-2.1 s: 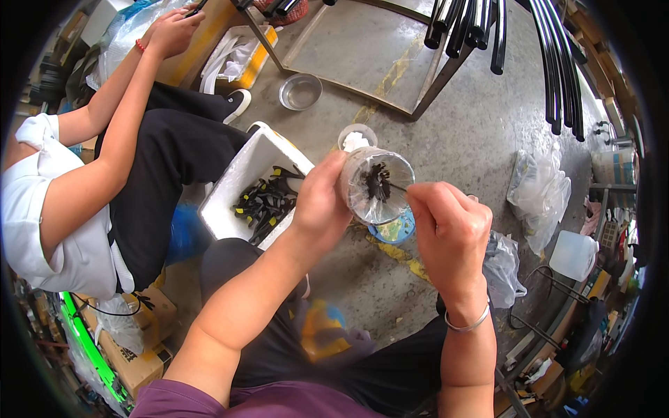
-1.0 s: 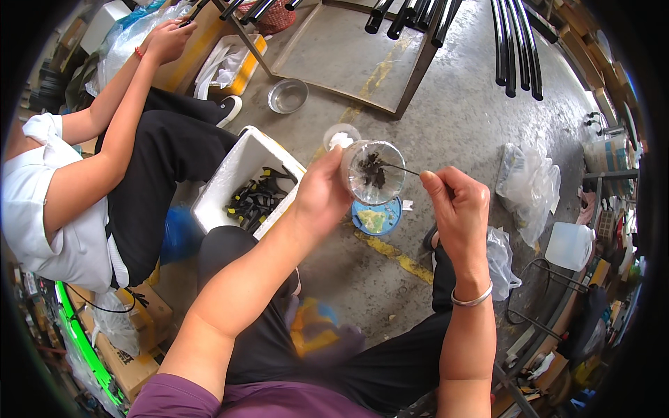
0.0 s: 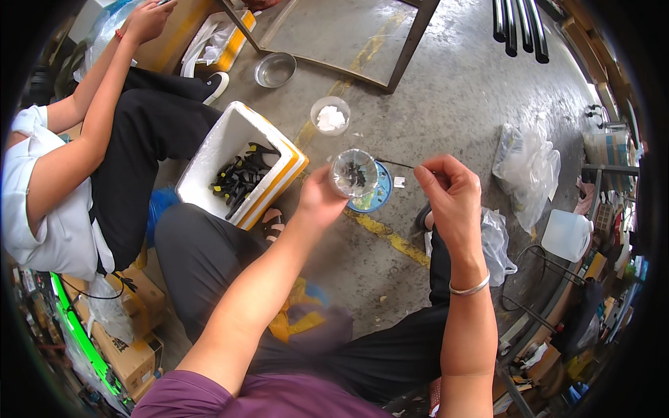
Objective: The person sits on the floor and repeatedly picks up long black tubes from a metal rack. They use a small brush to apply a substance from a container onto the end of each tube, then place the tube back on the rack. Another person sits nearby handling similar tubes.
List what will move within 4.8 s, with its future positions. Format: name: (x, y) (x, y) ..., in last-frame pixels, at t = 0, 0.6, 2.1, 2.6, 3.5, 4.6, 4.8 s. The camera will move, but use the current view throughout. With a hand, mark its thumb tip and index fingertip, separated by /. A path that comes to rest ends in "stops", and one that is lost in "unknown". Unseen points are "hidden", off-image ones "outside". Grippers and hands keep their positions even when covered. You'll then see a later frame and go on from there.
clear plastic cup with dark paste: (353, 173) (372, 187) (361, 187) stops
thin applicator brush: (396, 164) (419, 160) (401, 121) (436, 139) (387, 97) (268, 48) (279, 43)
left hand: (329, 166)/(347, 158) (353, 170)/(359, 168) outside outside outside outside outside
right hand: (421, 171)/(425, 176) (442, 165)/(442, 185) (438, 118)/(418, 149) (471, 141)/(446, 164) (413, 109)/(390, 124) (293, 42)/(283, 50) (294, 39)/(283, 52)

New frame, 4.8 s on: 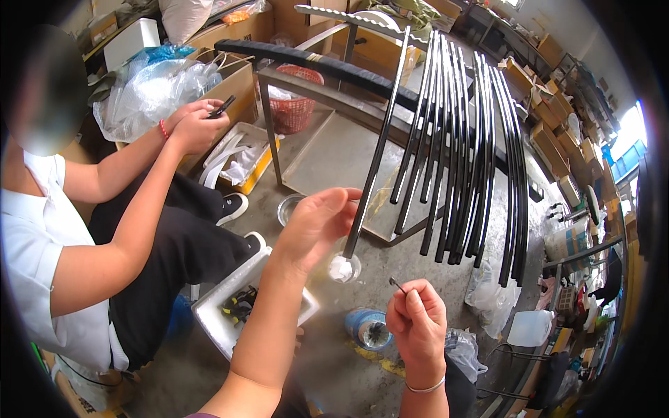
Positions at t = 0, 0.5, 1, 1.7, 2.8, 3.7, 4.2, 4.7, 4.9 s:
thin applicator brush: (399, 287) (480, 330) (498, 344) (494, 364) (413, 348) (365, 306) (360, 309) (356, 307) (355, 306)
long black tube: (386, 131) (373, 124) (358, 142) (359, 148) (370, 155) (364, 190) (369, 201) stops
left hand: (338, 190)/(359, 194) (356, 110)/(381, 119) (357, 114)/(382, 117) (352, 123)/(380, 127) (345, 238)/(362, 231) (355, 266)/(354, 249) (353, 268)/(357, 252) stops
right hand: (413, 292)/(402, 295) (481, 330)/(470, 338) (499, 345)/(486, 352) (496, 363)/(483, 369) (421, 351)/(410, 355) (381, 311)/(377, 312) (379, 316)/(376, 317) (374, 314)/(371, 314) (373, 314)/(370, 314)

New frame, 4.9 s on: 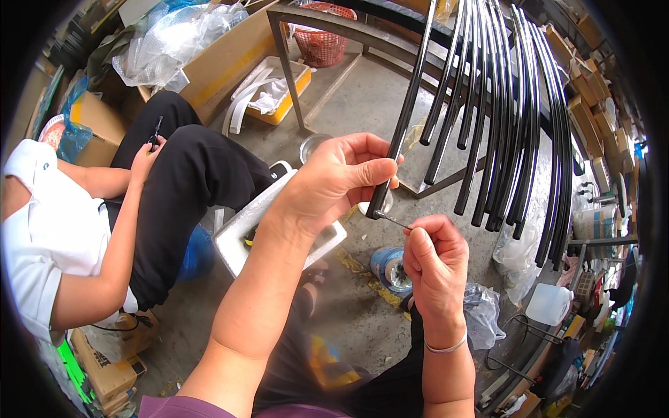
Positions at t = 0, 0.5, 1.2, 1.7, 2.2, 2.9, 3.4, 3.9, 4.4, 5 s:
thin applicator brush: (394, 222) (394, 223) (394, 221) (393, 219) (393, 216) (392, 212) (393, 212) (415, 226) (433, 231) (453, 253)
long black tube: (411, 92) (410, 94) (410, 93) (408, 91) (408, 86) (403, 80) (405, 74) (439, 19) outside outside
left hand: (391, 162)/(396, 153) (392, 164)/(398, 155) (391, 159)/(402, 153) (389, 157)/(400, 148) (389, 152)/(399, 142) (385, 145)/(394, 133) (380, 141)/(393, 124) (372, 126)/(391, 110) (258, 16)/(276, 16) (262, 21)/(270, 20)

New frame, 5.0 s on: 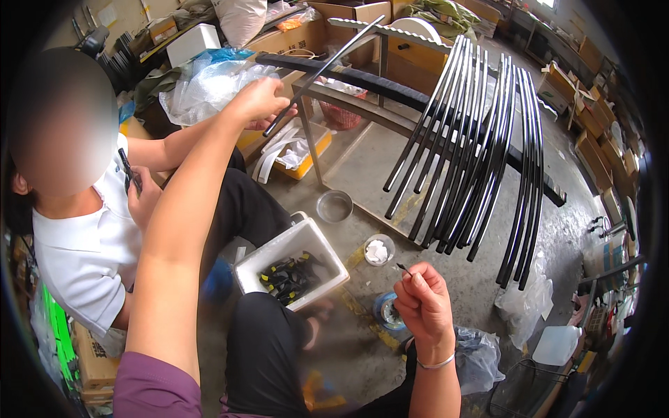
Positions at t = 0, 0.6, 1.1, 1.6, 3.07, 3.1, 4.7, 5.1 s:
thin applicator brush: (405, 270) (408, 281) (398, 277) (398, 276) (424, 294) (422, 295) (424, 283) (407, 286)
long black tube: (320, 73) (263, 58) stops
left hand: (279, 100)/(286, 98) (293, 162)/(372, 177) (295, 175)/(358, 177) (331, 181)/(338, 205) (308, 236)/(305, 239) (306, 242)/(304, 245) (338, 206)/(339, 207) (339, 209)/(334, 209)
right hand: (414, 275)/(408, 276) (422, 286)/(416, 286) (411, 280)/(405, 281) (411, 278)/(406, 282) (429, 294)/(422, 297) (428, 294)/(421, 297) (421, 279)/(421, 289) (414, 286)/(411, 290)

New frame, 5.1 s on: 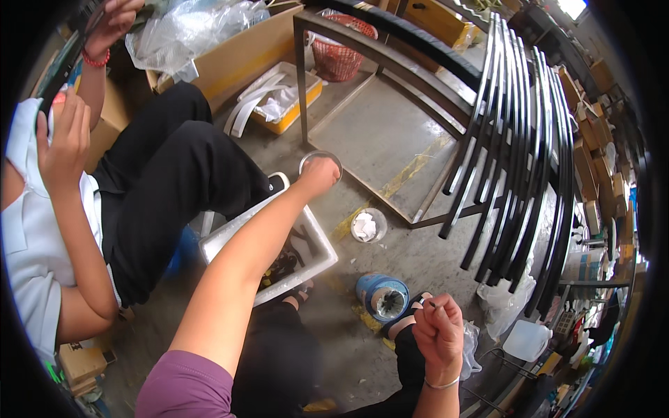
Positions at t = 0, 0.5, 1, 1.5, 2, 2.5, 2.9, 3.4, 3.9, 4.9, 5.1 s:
thin applicator brush: (432, 304) (442, 316) (454, 324) (440, 325) (435, 337) (412, 295) (396, 289) stops
long black tube: (482, 94) (482, 94) (484, 81) (439, 85) (449, 110) (441, 127) (438, 143) (438, 144) (441, 145) (445, 142) (449, 145)
left hand: (339, 180)/(333, 179) (373, 179)/(370, 182) (465, 145)/(459, 152) (406, 192)/(408, 200) (414, 218)/(422, 205) (404, 224)/(414, 208) (408, 231)/(416, 211) (405, 233)/(416, 211) (407, 231)/(417, 212) (411, 222)/(423, 208) (411, 221)/(425, 205)
right hand: (441, 305)/(436, 309) (454, 321)/(445, 322) (465, 328)/(457, 331) (454, 328)/(447, 329) (456, 339)/(447, 337) (431, 306)/(423, 308) (419, 297)/(412, 300) (419, 295)/(408, 299) (421, 299)/(411, 300) (426, 297)/(416, 299) unknown

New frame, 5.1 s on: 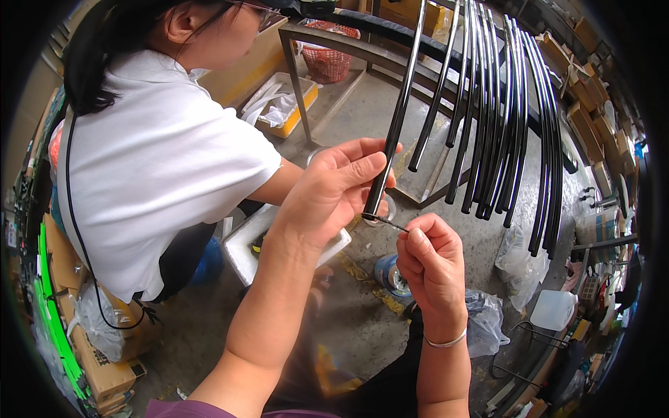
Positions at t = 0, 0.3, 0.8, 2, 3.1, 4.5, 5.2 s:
thin applicator brush: (390, 223) (389, 223) (388, 223) (464, 250) (462, 246) (389, 257) (385, 258)
long black tube: (403, 96) (400, 95) (400, 93) (339, 6) (316, 39) stops
long black tube: (441, 82) (441, 82) (441, 82) (441, 82) (445, 67) (411, 117) (411, 117)
left hand: (378, 153)/(395, 148) (374, 151)/(389, 148) (373, 148)/(392, 145) (298, 43)/(306, 46) (432, 111)/(434, 117) (390, 190)/(402, 177) (384, 189)/(395, 174)

